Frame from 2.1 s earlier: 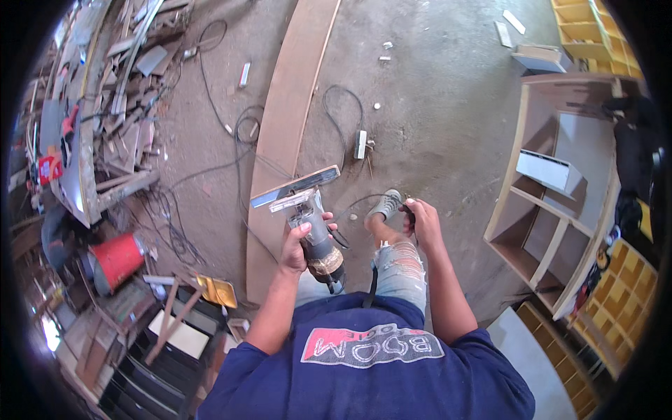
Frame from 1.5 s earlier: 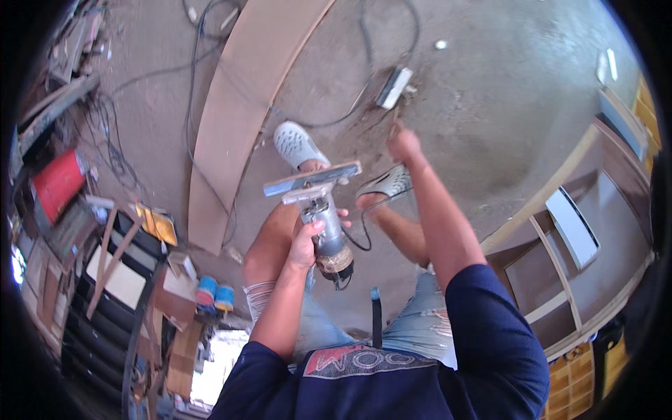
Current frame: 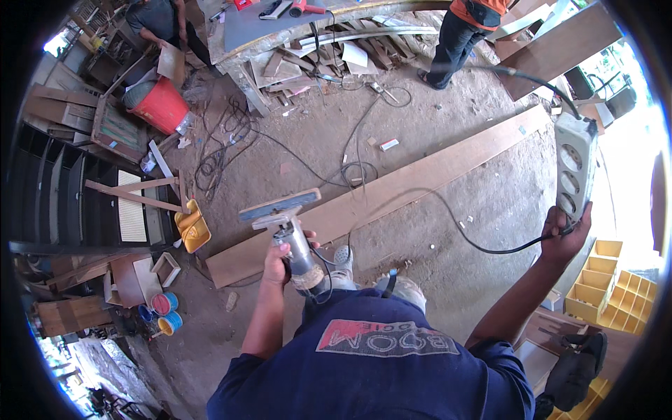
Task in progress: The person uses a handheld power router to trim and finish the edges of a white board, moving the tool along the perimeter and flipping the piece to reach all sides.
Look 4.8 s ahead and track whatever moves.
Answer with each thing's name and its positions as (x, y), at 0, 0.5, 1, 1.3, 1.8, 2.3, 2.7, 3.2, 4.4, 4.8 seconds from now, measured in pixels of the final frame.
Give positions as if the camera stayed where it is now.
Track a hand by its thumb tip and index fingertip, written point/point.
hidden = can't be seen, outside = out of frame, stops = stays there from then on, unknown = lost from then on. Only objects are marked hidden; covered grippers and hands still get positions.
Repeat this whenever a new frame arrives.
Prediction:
handheld power router with guide fence and cord: (294, 244) (297, 233) (335, 195) (334, 160) (315, 64) (279, 44) (258, 16) (245, 13) (207, 26) (203, 32)
white three-socket power strip with cable: (573, 168) (450, 195) (469, 158) (454, 125) (411, 54) (340, 16) (282, 5) (252, 22) stops
left hand: (285, 246)/(299, 223) (297, 236)/(300, 212) (343, 198)/(333, 175) (342, 160)/(330, 142) (326, 64)/(321, 60) (288, 40)/(283, 42) (263, 10)/(260, 18) (249, 7)/(244, 15) (208, 21)/(214, 26) (203, 27)/(210, 31)
right hand: (591, 203)/(575, 188) (476, 195)/(484, 185) (480, 156)/(488, 144) (467, 122)/(474, 112) (418, 46)/(425, 40) (341, 9)/(345, 4) outside (249, 18)/(252, 17) (254, 25)/(256, 26) (261, 25)/(260, 27)

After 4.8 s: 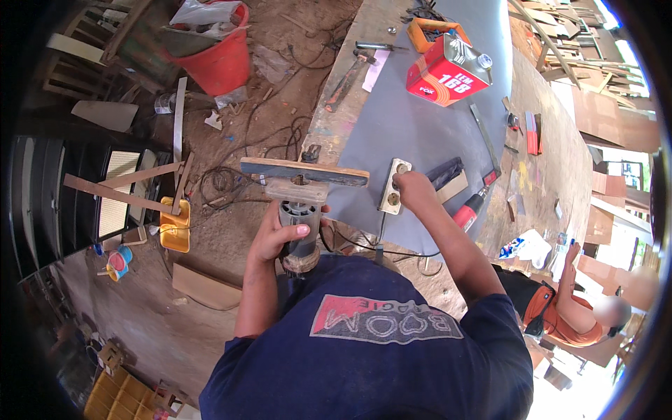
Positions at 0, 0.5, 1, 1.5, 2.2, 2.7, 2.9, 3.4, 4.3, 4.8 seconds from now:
handheld power router with guide fence and cord: (299, 216) (289, 256) (240, 313) (154, 284) (110, 167) (177, 16) outside outside outside outside
white three-socket power strip with cable: (395, 186) (394, 190) (398, 199) (190, 193) (236, 35) outside outside outside outside outside
left hand: (305, 230)/(317, 198) (295, 269)/(301, 226) (238, 332)/(236, 280) (150, 300)/(158, 257) (106, 175)/(121, 146) (174, 15)/(195, 6) outside outside outside outside
right hand: (401, 188)/(398, 185) (397, 186)/(396, 181) (407, 208)/(415, 204) (228, 209)/(229, 206) (253, 58)/(259, 50) outside outside outside outside outside

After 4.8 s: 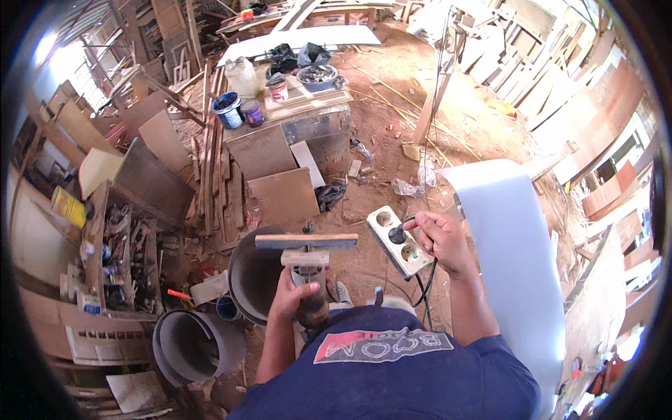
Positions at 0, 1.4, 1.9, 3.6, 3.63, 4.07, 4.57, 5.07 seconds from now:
handheld power router with guide fence and cord: (308, 277) (381, 120) (371, 106) (422, 179) (424, 186) (417, 324) (434, 412) outside
white three-socket power strip with cable: (398, 240) (443, 229) (419, 190) (143, 389) (141, 390) (101, 336) outside hidden
left hand: (317, 287)/(317, 260) (376, 111)/(395, 132) (366, 96)/(387, 115) (419, 163)/(431, 198) (422, 172)/(433, 207) (423, 316)/(410, 340) (438, 412)/(421, 419) outside
right hand: (418, 216)/(406, 229) (413, 203)/(407, 202) (385, 163)/(379, 172) (105, 364)/(115, 374) (100, 361)/(109, 371) (75, 295)/(79, 306) (92, 394)/(103, 405) unknown

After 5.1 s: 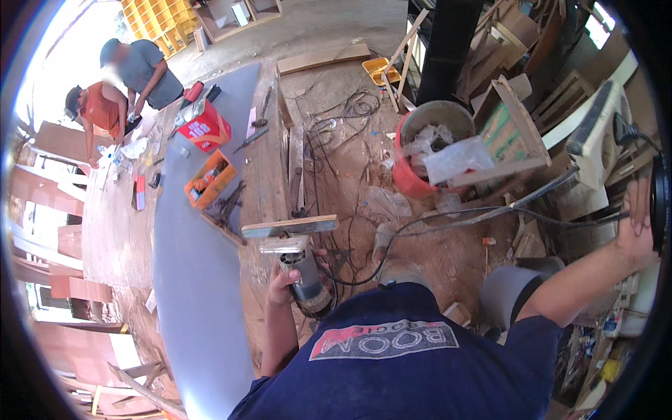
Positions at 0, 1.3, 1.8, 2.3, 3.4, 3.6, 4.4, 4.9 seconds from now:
handheld power router with guide fence and cord: (298, 265) (274, 33) (268, 23) (254, 28) (293, 33) (306, 30) (312, 51) (304, 54)
white three-socket power strip with cable: (598, 131) outside outside outside (282, 31) (288, 27) (296, 49) (292, 47)
left hand: (296, 273)/(310, 243) (274, 28)/(278, 33) (270, 19)/(268, 26) (253, 24)/(254, 30) (293, 26)/(290, 37) (294, 50)/(295, 53) (296, 107)/(294, 110) (290, 85)/(290, 85)

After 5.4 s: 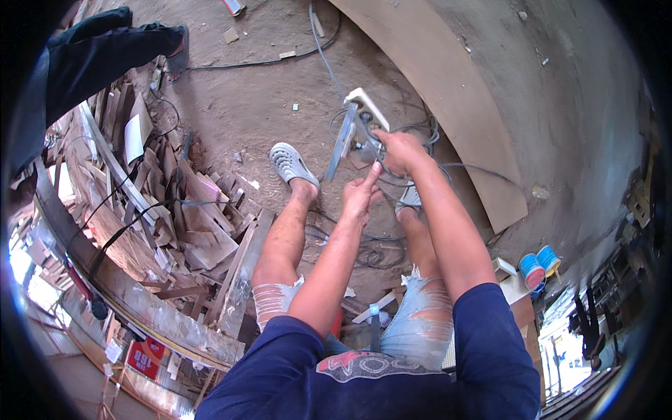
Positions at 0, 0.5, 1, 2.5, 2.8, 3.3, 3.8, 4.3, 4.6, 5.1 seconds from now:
handheld power router with guide fence and cord: (370, 149) (355, 173) (227, 274) outside outside (302, 409) (254, 395) (231, 384) (224, 382) (205, 373)
white three-socket power strip with cable: (369, 107) (345, 133) (344, 115) (264, 418) (269, 379) (267, 396) hidden hidden hidden hidden
left hand: (373, 168)/(368, 170) (349, 172)/(353, 160) (218, 281)/(227, 249) outside outside (296, 412)/(294, 406) (253, 399)/(249, 390) (231, 387)/(227, 380) (224, 385)/(221, 379) (205, 376)/(202, 370)
right hand: (382, 167)/(379, 132) (379, 188)/(360, 151) (415, 215)/(413, 187) outside outside outside outside/(210, 414) (195, 406)/(196, 403) (187, 403)/(189, 401) (179, 393)/(180, 390)

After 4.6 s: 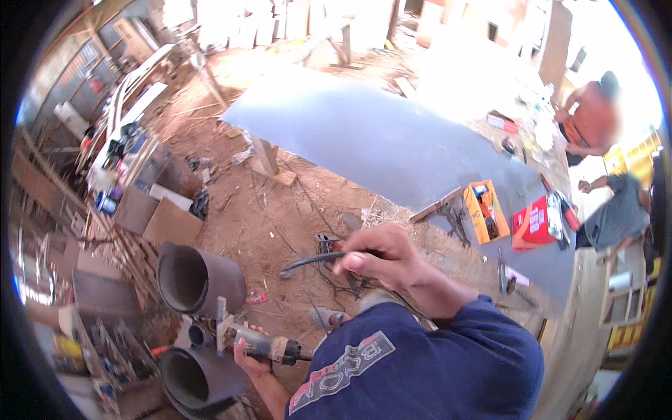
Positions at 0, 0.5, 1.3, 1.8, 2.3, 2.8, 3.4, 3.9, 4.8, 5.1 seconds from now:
handheld power router with guide fence and cord: (252, 340) (187, 258) (139, 177) (136, 148) (147, 109) (158, 94) (151, 84) (162, 73) (203, 41) (205, 38)
left hand: (241, 343)/(247, 327) (177, 257)/(186, 245) (133, 177)/(140, 172) (133, 146)/(139, 143) (145, 108)/(150, 107) (156, 93)/(160, 92) (150, 84)/(154, 83) (162, 72)/(165, 71) (201, 40)/(207, 40) (204, 37)/(209, 37)
right hand: (345, 263)/(339, 270) (191, 169)/(197, 179) (149, 99)/(150, 105) (153, 84)/(154, 88) (166, 82)/(169, 86) (177, 88)/(182, 92) (166, 70)/(169, 72) (183, 60)/(185, 62) (201, 46)/(201, 49) (197, 47)/(196, 50)

